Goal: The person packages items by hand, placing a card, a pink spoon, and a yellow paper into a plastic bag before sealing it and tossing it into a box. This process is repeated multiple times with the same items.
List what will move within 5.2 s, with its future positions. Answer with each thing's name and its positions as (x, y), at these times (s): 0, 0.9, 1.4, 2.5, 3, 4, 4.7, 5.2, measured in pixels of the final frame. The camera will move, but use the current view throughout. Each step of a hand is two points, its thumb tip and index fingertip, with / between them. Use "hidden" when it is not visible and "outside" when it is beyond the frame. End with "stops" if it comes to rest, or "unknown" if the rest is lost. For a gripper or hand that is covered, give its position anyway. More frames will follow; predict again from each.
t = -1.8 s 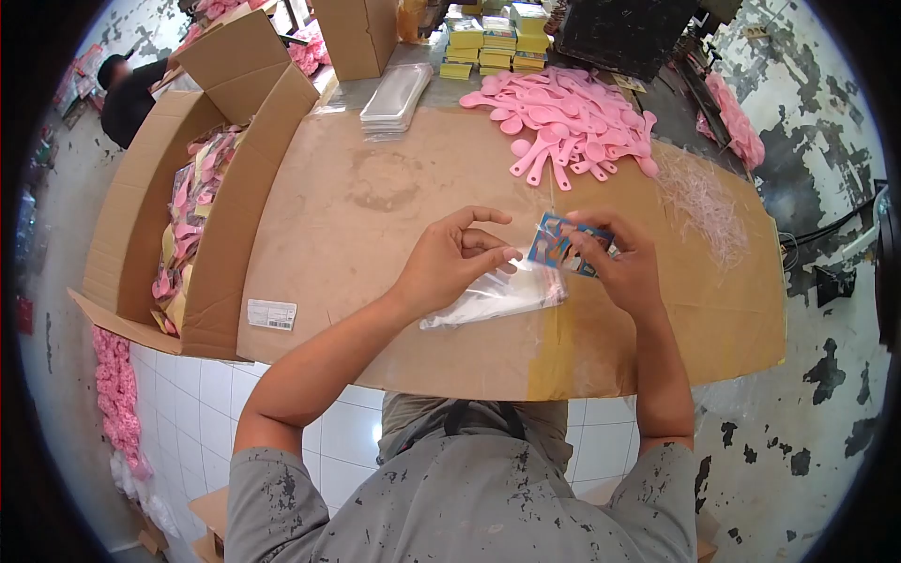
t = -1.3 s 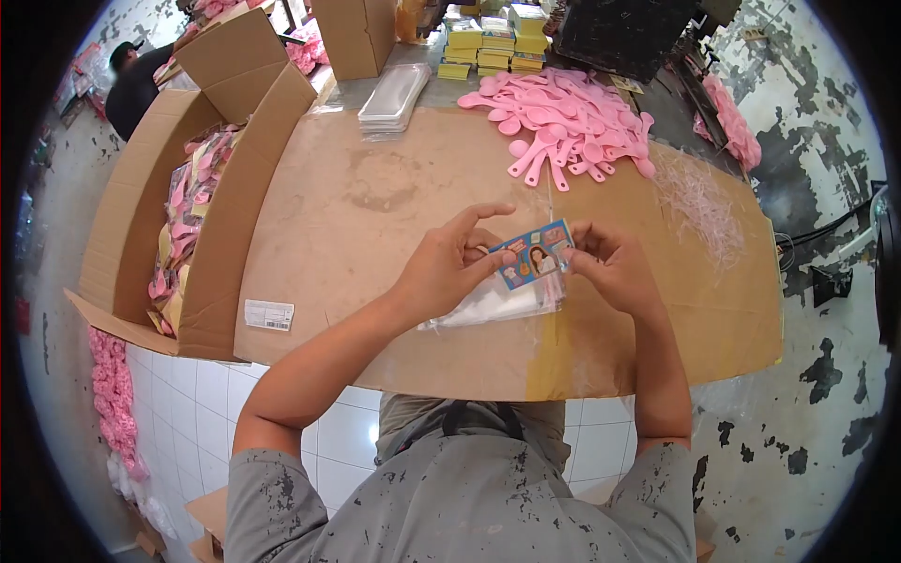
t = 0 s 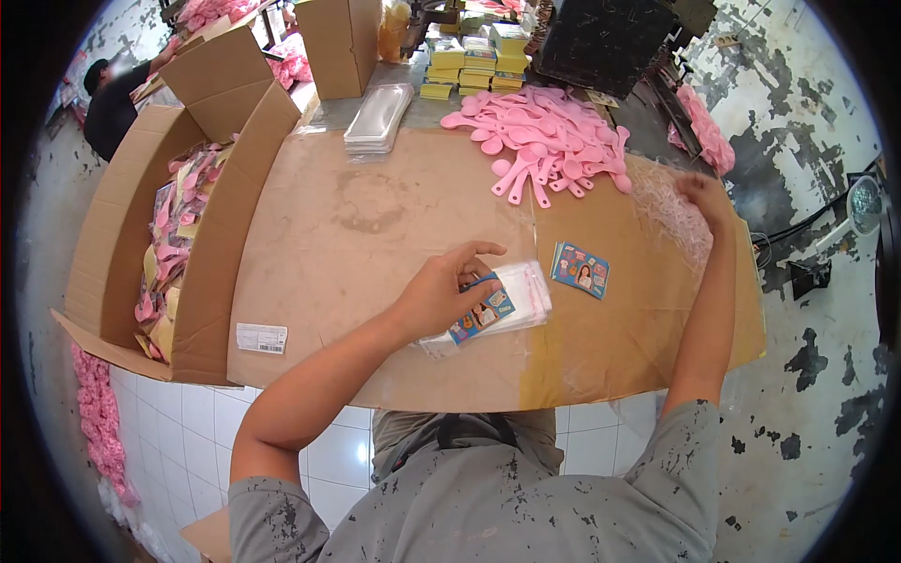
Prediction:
blue picture card with yellow back: (480, 310) (480, 310) (482, 312) (483, 316) (483, 301) (484, 301) (492, 326) (519, 307)
clear plastic bag: (472, 315) (473, 316) (473, 316) (477, 320) (481, 304) (483, 304) (502, 315) (515, 293)
pink plastic spoon: hidden hidden hidden hidden (598, 153) (540, 263) (503, 321) (517, 331)
pile of pink spoons: (545, 138) (545, 138) (541, 136) (516, 150) stops
left hand: (495, 288)/(500, 255) (495, 290)/(502, 261) (495, 291)/(502, 263) (501, 292)/(507, 268) (494, 270)/(503, 253) (497, 273)/(503, 256) (510, 289)/(523, 260) (502, 280)/(517, 249)
right hand: (680, 191)/(677, 180) (680, 168)/(685, 158) (585, 129)/(586, 120) (577, 200)/(574, 188) (614, 179)/(610, 164) (567, 239)/(556, 248) (527, 294)/(525, 284) (530, 254)/(529, 237)

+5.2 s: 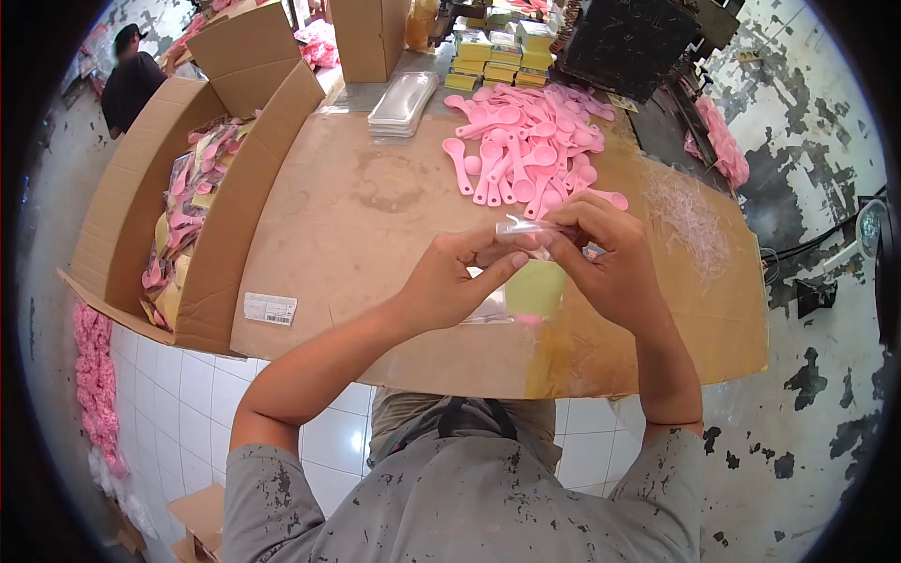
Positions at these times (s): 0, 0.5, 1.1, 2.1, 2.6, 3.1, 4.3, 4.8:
blue picture card with yellow back: (534, 289) (515, 307) (520, 298) (521, 290) (522, 280) (525, 279) (524, 266) (282, 73)
clear plastic bag: (531, 274) (516, 297) (522, 289) (521, 288) (522, 279) (525, 279) (524, 270) (293, 70)
pink plastic spoon: (531, 312) (494, 339) (514, 328) (508, 325) (513, 316) (514, 314) (521, 305) (319, 67)
left hand: (519, 262)/(535, 232) (513, 269)/(522, 226) (516, 258)/(528, 230) (510, 251)/(516, 254) (508, 242)/(516, 236) (505, 246)/(515, 235) (502, 233)/(511, 219) (308, 123)/(339, 98)
right hand: (549, 236)/(548, 219) (537, 238)/(537, 224) (712, 237)/(709, 220) (720, 228)/(716, 218) (541, 262)/(533, 236) (554, 250)/(546, 242) (545, 266)/(535, 244) (610, 237)/(611, 216)

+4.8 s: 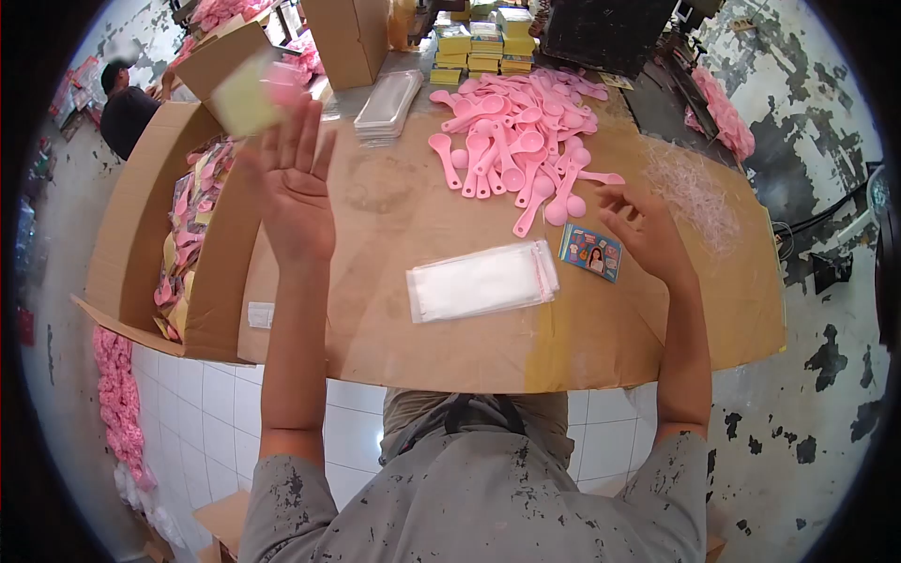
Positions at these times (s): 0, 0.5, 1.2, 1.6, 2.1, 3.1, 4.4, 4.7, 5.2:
blue picture card with yellow back: (591, 252) (591, 249) (541, 259) (535, 266) (556, 230) (489, 280) (491, 284) (482, 296) (507, 285)
clear plastic bag: (481, 280) (492, 280) (481, 287) (464, 270) (479, 275) (484, 284) (488, 289) (492, 286) (512, 273)
pink plastic spoon: (602, 177) (602, 177) (602, 177) (602, 177) (602, 177) (587, 173) (532, 226) (488, 284) (508, 282)
left hand: (277, 139)/(306, 111) (496, 263)/(494, 244) (490, 252)/(488, 233) (466, 211)/(468, 205) (497, 245)/(494, 214) (505, 257)/(514, 232) (505, 258)/(513, 246) (499, 248)/(511, 241) (496, 262)/(509, 207)
right hand: (603, 219)/(603, 198) (601, 242)/(605, 234) (554, 269)/(551, 253) (546, 277)/(541, 262) (568, 234)/(566, 200) (599, 190)/(595, 174) (543, 202)/(555, 161) (540, 223)/(527, 197) (543, 244)/(531, 245)

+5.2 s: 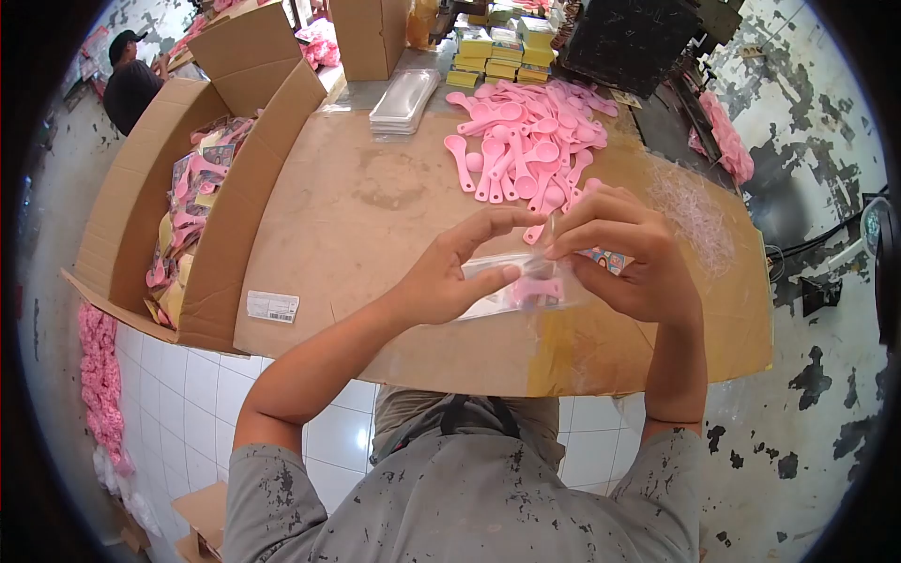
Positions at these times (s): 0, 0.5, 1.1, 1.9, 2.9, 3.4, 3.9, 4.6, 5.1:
blue picture card with yellow back: (535, 290) (511, 307) (513, 314) (524, 284) (530, 281) (530, 286) (529, 282) hidden hidden
clear plastic bag: (535, 279) (517, 291) (518, 299) (525, 267) (530, 275) (531, 280) (531, 277) (226, 118) hidden
pink plastic spoon: (534, 287) (533, 275) (526, 280) (525, 246) hidden hidden hidden (227, 113) hidden
blue picture card with yellow back: (607, 260) (607, 260) (607, 260) (607, 260) (607, 260) (607, 260) (607, 260) (607, 260) (614, 231)
left hand: (519, 267)/(535, 214) (518, 262)/(532, 218) (520, 274)/(533, 227) (513, 234)/(518, 218) (499, 231)/(519, 232) (514, 249)/(524, 237) (508, 242)/(519, 231) (389, 145)/(397, 124) (509, 259)/(503, 246)
right hand: (570, 253)/(561, 253) (559, 223)/(559, 202) (618, 204)/(617, 204) (544, 258)/(537, 233) (575, 250)/(565, 246) (561, 253)/(569, 239) (555, 259)/(558, 211) (620, 253)/(622, 227) (610, 240)/(615, 232)

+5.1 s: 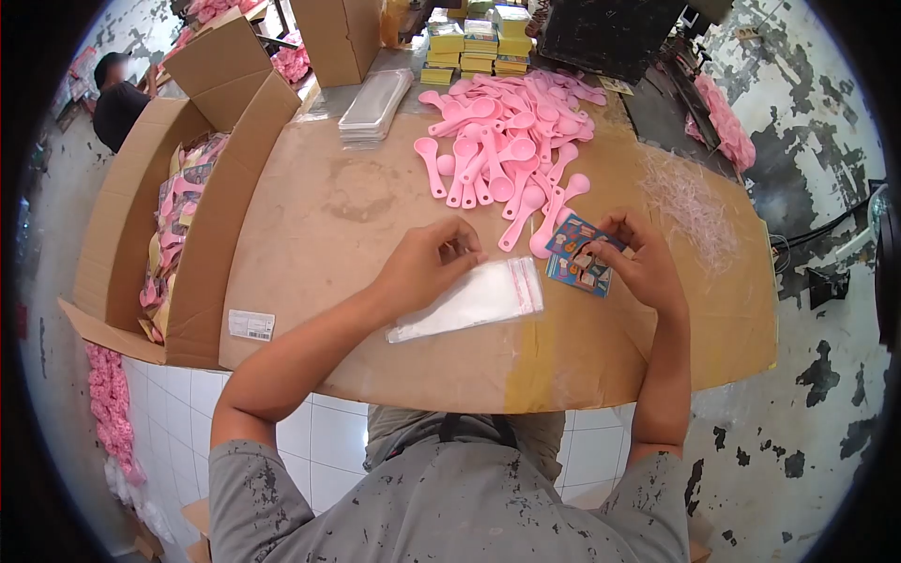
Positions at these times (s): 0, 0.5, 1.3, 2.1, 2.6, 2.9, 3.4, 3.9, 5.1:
blue picture card with yellow back: (583, 243) (535, 227) (536, 232) (462, 295) (448, 292) (448, 291) (448, 295) (447, 316) (431, 350)
clear plastic bag: (467, 298) (462, 283) (457, 283) (460, 296) (444, 295) (446, 294) (446, 296) (452, 314) (439, 330)
pink plastic spoon: (545, 231) hidden hidden (538, 247) (559, 260) (563, 254) (542, 244) (475, 309) (484, 291)
left hand: (480, 270)/(473, 256) (469, 261)/(465, 251) (476, 253)/(473, 233) (484, 282)/(495, 243) (475, 263)/(486, 236) (477, 260)/(488, 236) (480, 275)/(490, 240) (490, 291)/(509, 268) (468, 283)/(483, 232)
right hand: (592, 245)/(598, 235) (553, 245)/(558, 218) (558, 244)/(561, 212) (537, 254)/(527, 236) (578, 235)/(562, 220) (596, 256)/(580, 241) (587, 246)/(569, 236) (510, 283)/(469, 229) (489, 247)/(481, 230)

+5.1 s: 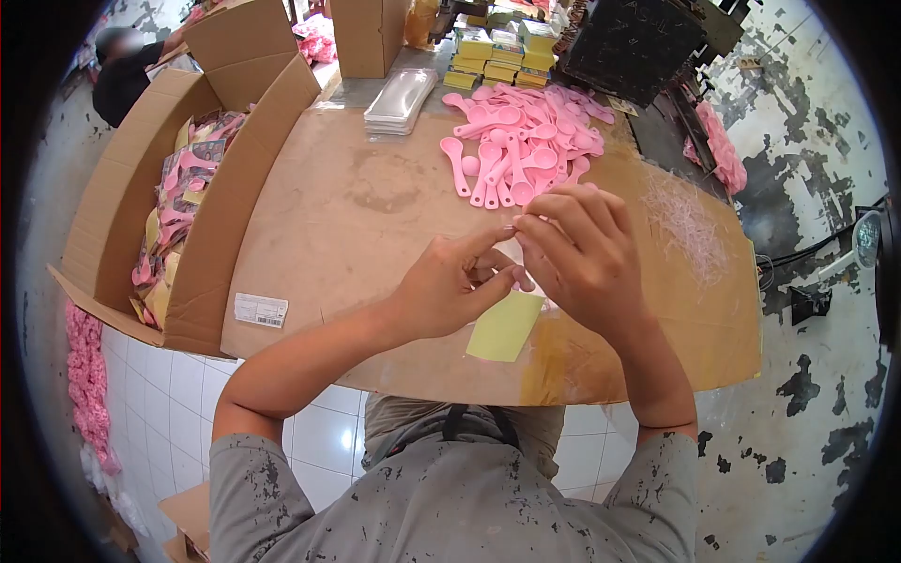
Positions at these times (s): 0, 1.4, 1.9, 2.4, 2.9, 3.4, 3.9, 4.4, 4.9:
blue picture card with yellow back: (504, 327) (522, 285) (527, 286) (527, 288) (526, 256) hidden hidden hidden hidden
clear plastic bag: (508, 310) (524, 275) (528, 280) (527, 287) (525, 259) hidden hidden hidden hidden
pink plastic spoon: (527, 281) (526, 247) (523, 288) (520, 327) hidden hidden hidden hidden hidden
blue picture card with yellow back: (602, 264) (602, 264) (602, 264) (602, 264) (602, 264) (595, 270) (592, 264) (555, 284) (573, 241)
clear plastic bag: hidden hidden hidden hidden hidden (494, 293) (495, 286) (487, 275) (487, 282)
left hand: (509, 275)/(525, 228) (513, 248)/(525, 235) (508, 260)/(522, 249) (511, 255)/(525, 246) (510, 261)/(513, 241) (495, 250)/(491, 224) (499, 262)/(506, 223) (489, 231)/(493, 221) (506, 248)/(505, 211)
right hand: (536, 242)/(534, 225) (550, 256)/(542, 240) (561, 257)/(551, 248) (554, 260)/(548, 234) (561, 258)/(552, 222) (603, 268)/(604, 247) (594, 268)/(591, 256) (556, 289)/(552, 275) (577, 248)/(574, 219)

